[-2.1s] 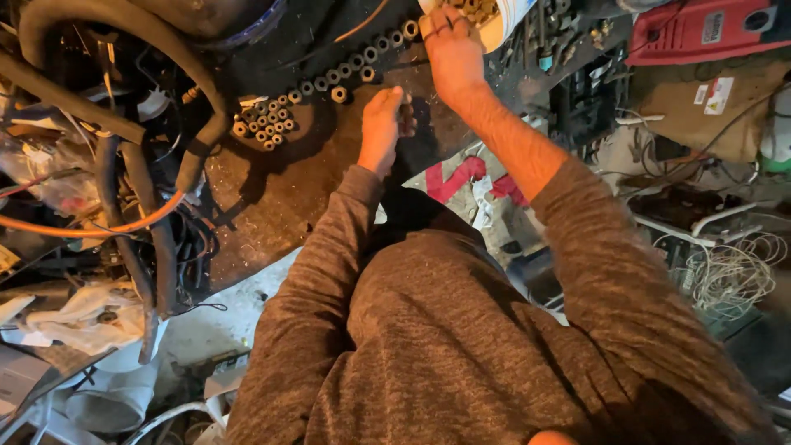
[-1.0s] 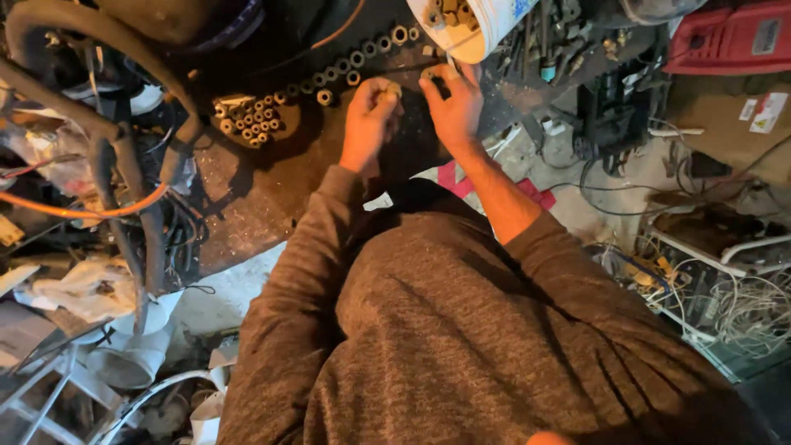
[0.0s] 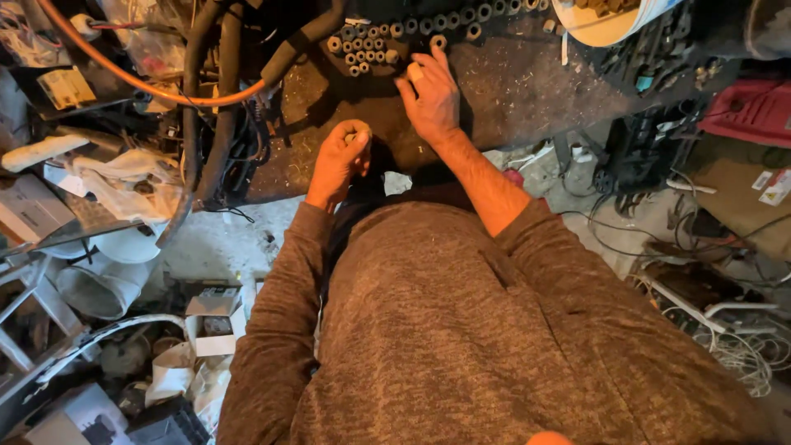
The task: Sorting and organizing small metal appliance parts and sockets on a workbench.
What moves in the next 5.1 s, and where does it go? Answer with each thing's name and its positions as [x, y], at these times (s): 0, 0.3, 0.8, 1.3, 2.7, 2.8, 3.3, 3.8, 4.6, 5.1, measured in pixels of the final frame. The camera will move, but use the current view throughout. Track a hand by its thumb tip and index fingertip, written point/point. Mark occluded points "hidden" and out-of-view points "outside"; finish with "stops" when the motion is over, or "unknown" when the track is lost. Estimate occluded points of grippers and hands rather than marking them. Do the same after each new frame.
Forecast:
dark metal nut: [402, 75] [402, 52] [400, 39] [401, 48] [380, 83] [380, 83] [373, 67] [398, 46] [390, 36] [378, 41]
small steel nut: [352, 137] [361, 107] [361, 93] [358, 93] [344, 106] [341, 109] [345, 103] [349, 102] [371, 99] [396, 82]
left hand: [364, 133]/[368, 130] [379, 106]/[380, 105] [379, 94]/[378, 87] [378, 94]/[376, 85] [356, 107]/[352, 101] [355, 109]/[351, 103] [354, 109]/[356, 97] [356, 108]/[357, 96] [377, 108]/[380, 90] [383, 93]/[391, 67]
right hand: [403, 78]/[411, 66] [404, 51]/[417, 38] [406, 43]/[417, 22] [405, 47]/[413, 29] [383, 97]/[394, 82] [383, 98]/[393, 79] [380, 79]/[389, 69] [406, 61]/[411, 46] [401, 52]/[406, 33] [395, 87]/[396, 74]

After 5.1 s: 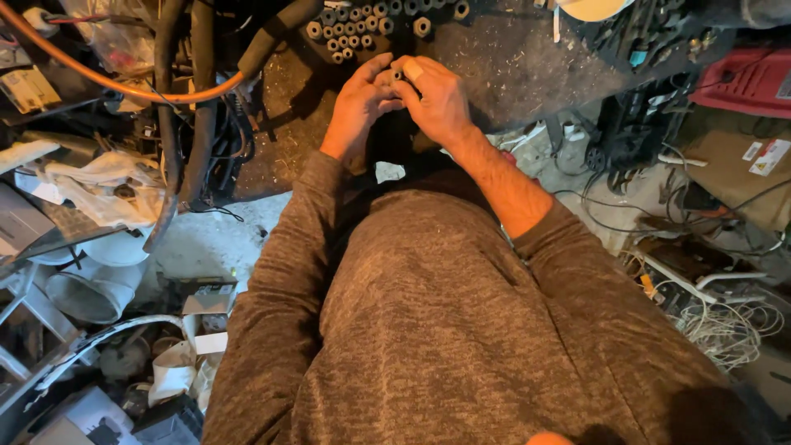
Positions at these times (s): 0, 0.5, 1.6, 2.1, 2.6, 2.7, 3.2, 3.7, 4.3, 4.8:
small steel nut: [398, 75] [400, 42] [376, 55] [376, 55] [376, 55] [376, 55] [373, 50] [370, 43] [371, 32] [371, 32]
small steel nut: hidden [378, 97] hidden hidden hidden hidden hidden hidden hidden [394, 87]
left hand: [383, 87]/[390, 59] [381, 97]/[382, 87] [381, 100]/[375, 81] [381, 93]/[366, 78] [384, 94]/[365, 72] [385, 93]/[368, 76] [388, 97]/[369, 72] [392, 92]/[373, 66] [394, 90]/[372, 51] [374, 79]/[383, 64]
right hand: [397, 80]/[398, 67] [409, 50]/[408, 35] [396, 101]/[387, 81] [404, 61]/[400, 37] [398, 68]/[397, 46] [392, 60]/[390, 39] [390, 49]/[386, 13] [410, 69]/[417, 62] [400, 78]/[398, 57] [402, 93]/[397, 73]

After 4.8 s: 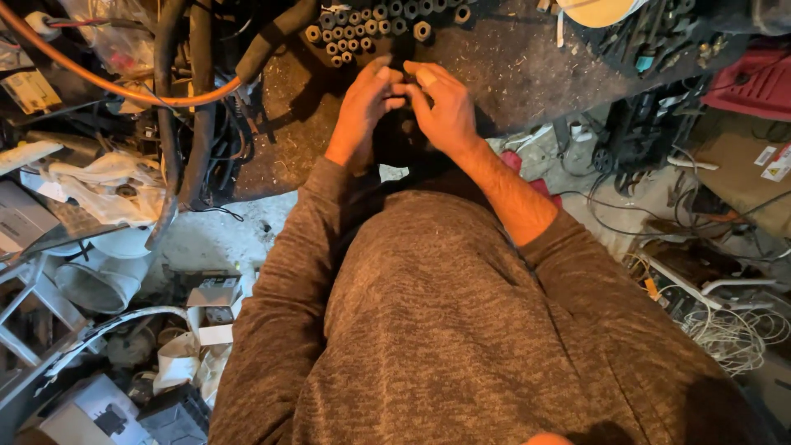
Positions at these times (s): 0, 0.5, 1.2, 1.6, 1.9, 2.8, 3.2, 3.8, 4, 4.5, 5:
small steel nut: [403, 82] [394, 78] [383, 61] [389, 44] [399, 34] hidden hidden hidden hidden hidden hidden
small hex nut: hidden hidden hidden hidden hidden hidden [582, 12] [492, 96] [456, 113] [437, 109] [418, 106]
small steel nut: hidden hidden hidden hidden hidden hidden hidden [562, 21] [564, 22] [450, 87] [408, 66]
left hand: [382, 73]/[392, 58] [347, 61]/[390, 54] [339, 105]/[338, 104] [356, 99]/[354, 97] [377, 90]/[375, 86] outside [582, 20]/[592, 6] [489, 114]/[496, 88] [459, 128]/[461, 106] [405, 122]/[404, 108] [401, 125]/[395, 109]
right hand: [412, 87]/[407, 67] [395, 87]/[396, 73] [392, 72]/[399, 67] [396, 56]/[396, 55] [407, 67]/[410, 62] [608, 53]/[616, 43] [574, 29]/[580, 15] [560, 28]/[577, 14] [561, 27]/[577, 21] [449, 93]/[459, 81] [415, 79]/[426, 69]

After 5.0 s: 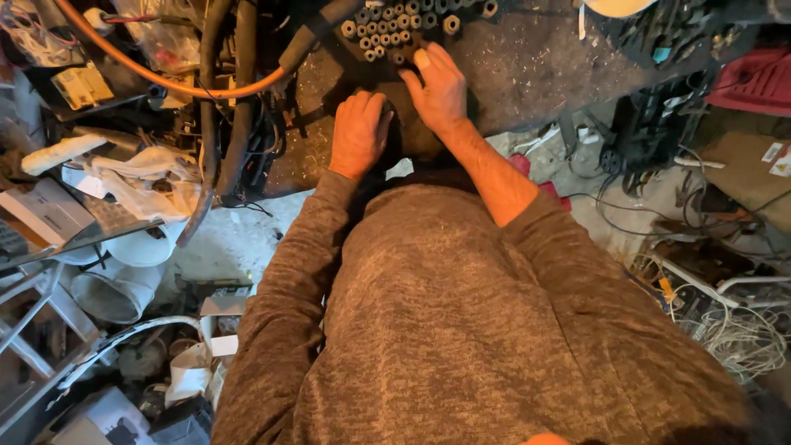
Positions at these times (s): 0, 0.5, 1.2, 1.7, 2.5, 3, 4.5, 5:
small hex nut: [406, 95] [388, 93] [408, 65] [415, 57] hidden hidden hidden hidden
small steel nut: [398, 57] [396, 57] [409, 45] [409, 45] hidden hidden hidden hidden
left hand: [391, 115]/[384, 98] [392, 100]/[386, 86] [401, 94]/[399, 82] [405, 108]/[408, 85] unknown
right hand: [404, 69]/[414, 58] [405, 66]/[403, 58] [413, 79]/[426, 62] [416, 56]/[429, 43] [584, 35]/[593, 24] [587, 26]/[611, 5] [525, 14]/[540, 9] [532, 27]/[539, 17]

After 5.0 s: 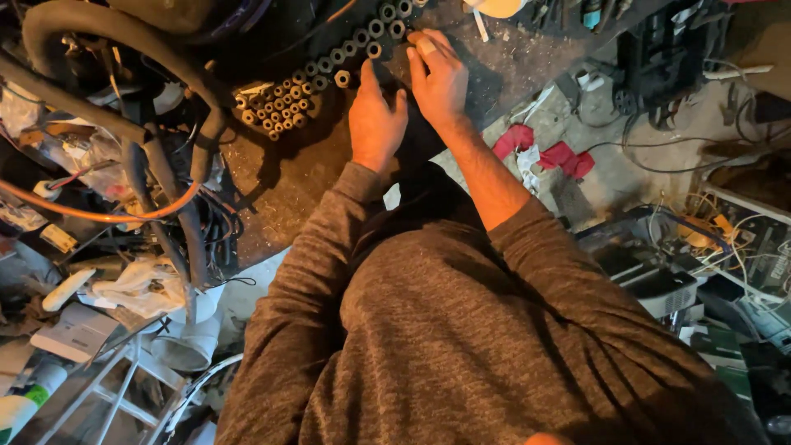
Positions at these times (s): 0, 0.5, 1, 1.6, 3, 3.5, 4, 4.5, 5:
dark round nut: hidden hidden hidden hidden hidden [324, 148] [311, 169] [324, 141] [329, 121]
left hand: [403, 93]/[366, 60] [404, 96]/[374, 59] [404, 91]/[380, 55] [383, 35]/[369, 3] [406, 153]/[394, 150] [333, 147]/[319, 145] [320, 170]/[307, 167] [331, 147]/[318, 141] [336, 165]/[326, 159]

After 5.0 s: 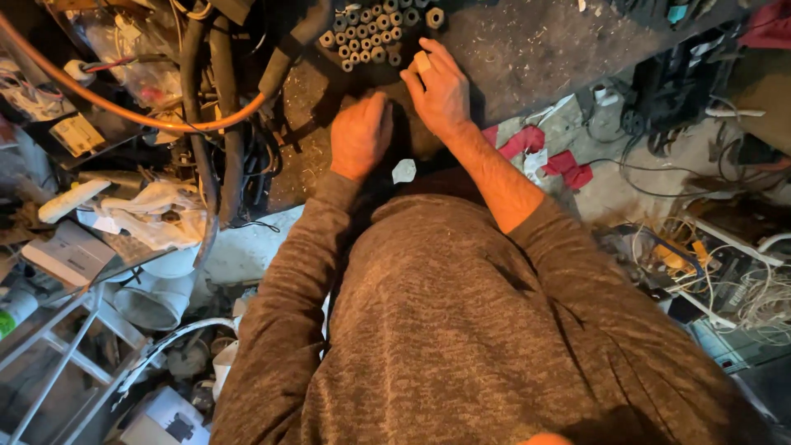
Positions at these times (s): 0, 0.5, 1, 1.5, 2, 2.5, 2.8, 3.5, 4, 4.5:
handful of metal nuts and fittings: hidden hidden hidden hidden hidden hidden hidden [598, 4] [579, 11] [586, 42]
left hand: [390, 107]/[383, 97] [403, 99]/[398, 92] outside outside outside outside outside outside [585, 21]/[580, 7] [554, 96]/[569, 58]
right hand: [406, 73]/[415, 65] [403, 58]/[408, 50] [516, 67]/[522, 61] [538, 39]/[542, 29] [547, 30]/[548, 20] [561, 36]/[564, 37] [578, 19]/[579, 26] [592, 15]/outside [595, 28]/[581, 10] [636, 51]/[638, 13]

